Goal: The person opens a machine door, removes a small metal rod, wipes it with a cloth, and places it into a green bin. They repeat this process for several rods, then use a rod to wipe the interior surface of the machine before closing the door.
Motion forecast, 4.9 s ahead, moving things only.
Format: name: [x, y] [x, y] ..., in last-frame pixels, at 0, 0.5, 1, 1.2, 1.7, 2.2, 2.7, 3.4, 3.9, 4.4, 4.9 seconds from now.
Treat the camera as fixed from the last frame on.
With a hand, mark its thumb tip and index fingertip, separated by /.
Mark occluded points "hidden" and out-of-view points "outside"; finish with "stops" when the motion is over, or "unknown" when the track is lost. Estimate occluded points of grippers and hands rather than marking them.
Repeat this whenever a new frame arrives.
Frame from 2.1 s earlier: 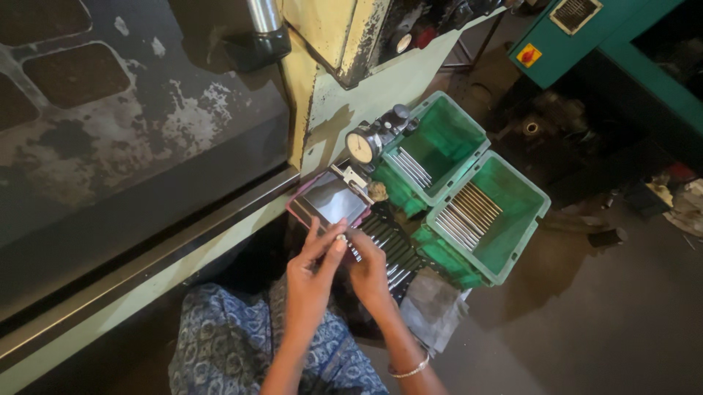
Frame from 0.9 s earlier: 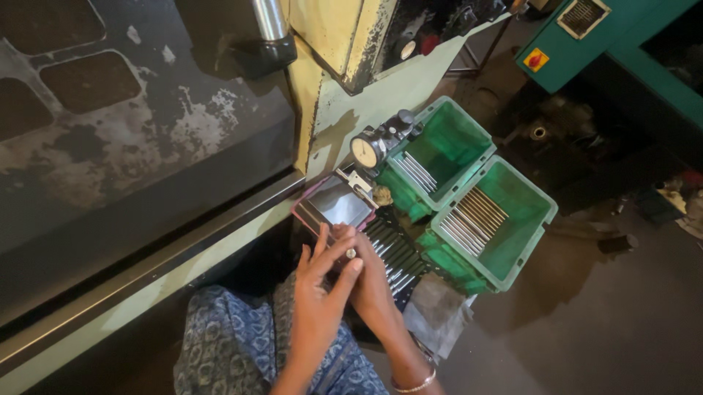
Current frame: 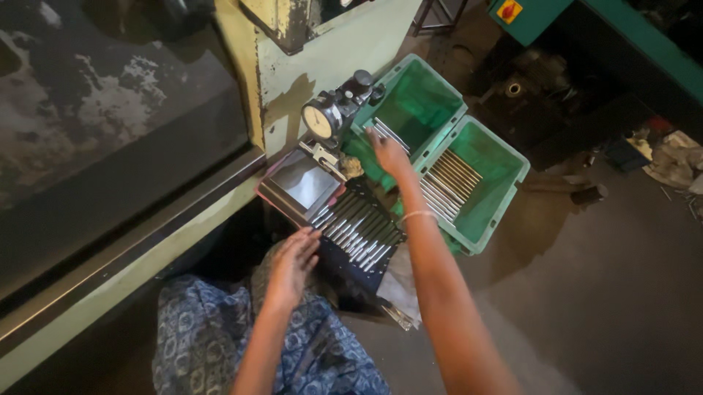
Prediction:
shiny metal rod: hidden hidden hidden hidden [346, 218] [338, 220] [303, 267] [222, 213] [68, 58] [74, 41] [74, 51]
left hand: [301, 239]/[308, 229] [316, 233]/[321, 229] [313, 232]/[318, 232] [315, 232]/[322, 231] [305, 228]/[319, 224] [306, 235]/[283, 210] [296, 278]/[287, 254] [63, 209]/[49, 201] outside outside outside
right hand: [368, 130]/[370, 126] [353, 194]/[362, 192] [372, 225]/[369, 207] [378, 214]/[373, 194] [355, 195]/[359, 187] [354, 208]/[336, 219] [315, 222]/[309, 243] [191, 199]/[182, 179] [33, 51]/outside [39, 27]/outside [24, 34]/outside

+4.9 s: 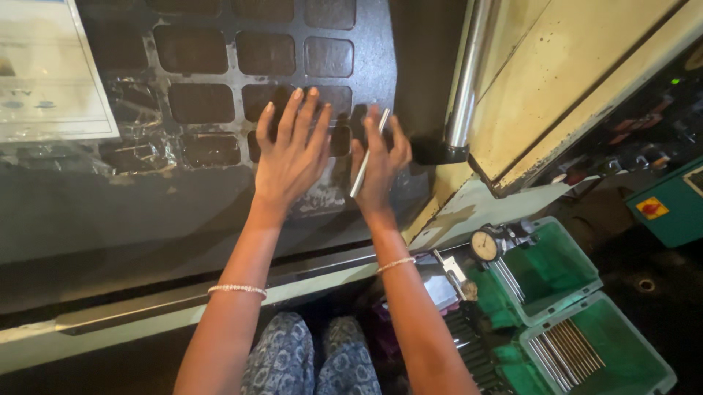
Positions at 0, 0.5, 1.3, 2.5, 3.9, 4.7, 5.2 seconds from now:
left hand: [324, 136]/[324, 106] [326, 133]/[317, 90] [341, 136]/[315, 84] [340, 134]/[315, 83] [337, 134]/[314, 87] [336, 135]/[318, 87] [336, 135]/[319, 90]

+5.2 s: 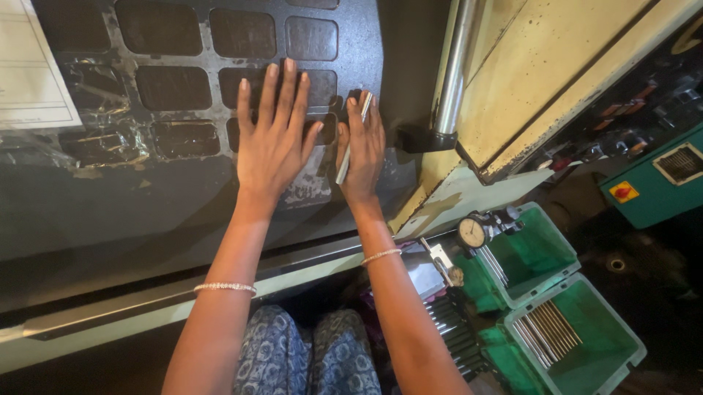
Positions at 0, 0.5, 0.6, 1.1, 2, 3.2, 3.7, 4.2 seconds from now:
right hand: [341, 125]/[353, 100] [341, 124]/[352, 99] [342, 124]/[353, 99] [343, 124]/[354, 100] [348, 125]/[353, 104] [338, 136]/[342, 122] [348, 129]/[353, 110] [352, 124]/[361, 101]

